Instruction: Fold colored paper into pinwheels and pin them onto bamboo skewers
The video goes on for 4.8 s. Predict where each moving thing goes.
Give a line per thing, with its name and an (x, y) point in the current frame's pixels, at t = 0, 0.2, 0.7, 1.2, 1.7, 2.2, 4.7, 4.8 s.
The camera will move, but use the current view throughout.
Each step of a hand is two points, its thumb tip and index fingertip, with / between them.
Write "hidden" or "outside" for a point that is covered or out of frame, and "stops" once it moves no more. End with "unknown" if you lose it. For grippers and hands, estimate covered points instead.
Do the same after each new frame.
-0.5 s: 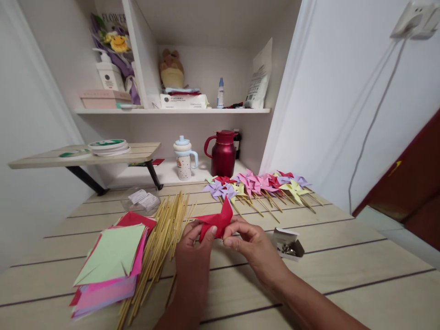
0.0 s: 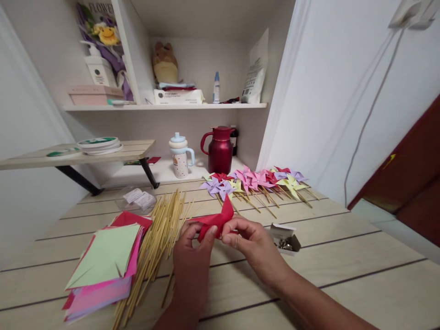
red paper pinwheel: (215, 221) (217, 220) (213, 219) (217, 219) (212, 221) (215, 221) hidden (198, 220)
metal thumbtack: (221, 238) (221, 238) (224, 232) (223, 235) (233, 227) (224, 233) (196, 274) (203, 273)
right hand: (222, 237)/(225, 240) (221, 236)/(225, 241) (225, 231)/(227, 233) (223, 233)/(227, 236) (232, 226)/(234, 229) (224, 233)/(227, 235) (198, 276)/(198, 278) (206, 273)/(204, 275)

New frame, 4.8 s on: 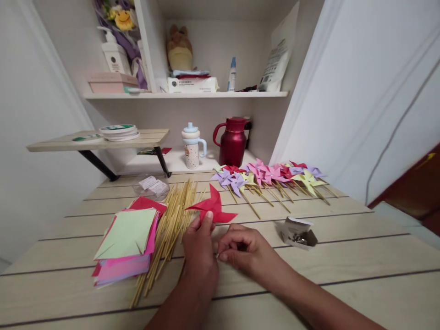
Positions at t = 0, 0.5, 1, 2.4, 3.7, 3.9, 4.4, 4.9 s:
red paper pinwheel: (212, 207) (205, 202) (205, 203) (213, 204) (233, 210) stops
metal thumbtack: (217, 256) (230, 253) (228, 251) (235, 231) (238, 223) (239, 221) stops
left hand: (214, 211)/(211, 221) (205, 208)/(204, 209) (205, 206)/(203, 211) (211, 208)/(210, 211) (234, 213)/(231, 216) stops
right hand: (220, 256)/(219, 257) (235, 254)/(231, 256) (230, 246)/(228, 249) (236, 230)/(235, 236) (240, 222)/(242, 226) stops

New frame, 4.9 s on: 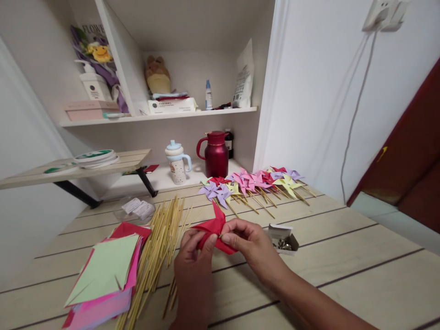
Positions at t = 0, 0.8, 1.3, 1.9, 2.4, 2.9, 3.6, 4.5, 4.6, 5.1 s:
red paper pinwheel: (214, 229) (214, 230) (214, 229) (215, 229) (216, 228) (220, 234) stops
right hand: (221, 236)/(225, 241) (222, 239)/(225, 244) (221, 237)/(225, 240) (220, 235)/(232, 224) (218, 238)/(217, 223) (220, 236)/(221, 229) stops

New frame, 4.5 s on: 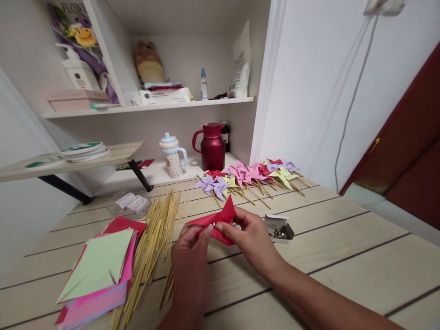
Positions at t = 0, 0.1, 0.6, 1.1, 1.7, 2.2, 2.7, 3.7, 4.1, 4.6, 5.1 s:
red paper pinwheel: (217, 223) (217, 223) (219, 224) (221, 238) (224, 239) (225, 245) (221, 246) (230, 219) (234, 214) (234, 214) (234, 209)
left hand: (212, 225)/(214, 226) (213, 225)/(214, 227) (206, 230)/(212, 226) (206, 236)/(212, 228) (209, 238)/(217, 232) (212, 241)/(219, 235) (207, 241)/(219, 236) (157, 237)/(165, 232) (150, 239)/(155, 242) (157, 218)/(153, 216) (168, 205)/(161, 206)
right hand: (218, 225)/(215, 220) (218, 225)/(216, 222) (220, 225)/(216, 219) (225, 231)/(225, 233) (229, 228)/(228, 228) (228, 231)/(223, 236) (229, 229)/(222, 236) (225, 222)/(224, 217) (229, 215)/(226, 210) (228, 215)/(225, 210) (230, 212)/(227, 208)

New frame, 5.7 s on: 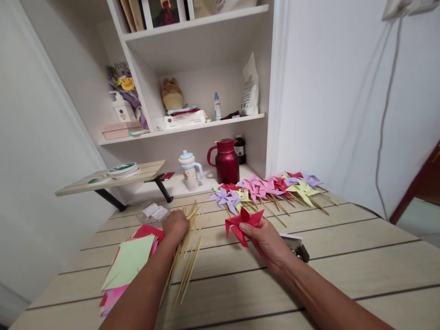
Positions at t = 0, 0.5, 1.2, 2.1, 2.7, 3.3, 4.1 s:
red paper pinwheel: (243, 225) (241, 226) (242, 228) (243, 229) (265, 207) (259, 218) (261, 215)
pile of bamboo skewers: (180, 244) (177, 250) (175, 254) (180, 251) (192, 231) (176, 247) (171, 265)
left hand: (188, 222)/(183, 217) (181, 222)/(175, 218) (176, 224)/(170, 220) (193, 214)/(193, 212) (205, 205)/(204, 197) (188, 203)/(185, 198) (180, 224)/(176, 217)
right hand: (238, 225)/(236, 221) (238, 228)/(236, 225) (238, 230)/(237, 225) (239, 231)/(239, 227) (261, 208)/(259, 204) (256, 221)/(252, 217) (255, 217)/(253, 212)

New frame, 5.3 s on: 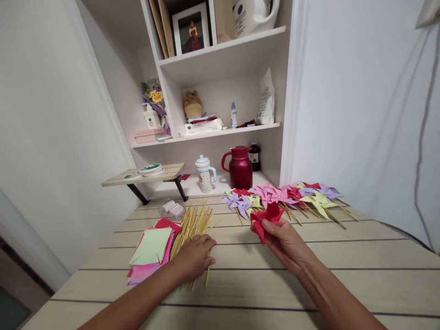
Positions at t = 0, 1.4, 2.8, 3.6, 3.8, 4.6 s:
red paper pinwheel: (265, 220) (279, 220) (268, 217) (264, 221) (266, 220) (258, 222)
single bamboo skewer: hidden hidden (236, 237) (232, 247) (231, 243) (220, 217)
pile of bamboo skewers: (190, 233) (196, 242) (184, 240) stops
left hand: (212, 264)/(218, 248) (204, 206)/(199, 202) (235, 219)/(235, 213) (230, 221)/(232, 218) (223, 222)/(222, 219) (210, 210)/(213, 212)
right hand: (261, 221)/(260, 218) (273, 222)/(270, 220) (266, 218)/(263, 215) (261, 223)/(259, 221) (262, 223)/(260, 220) (258, 225)/(255, 223)

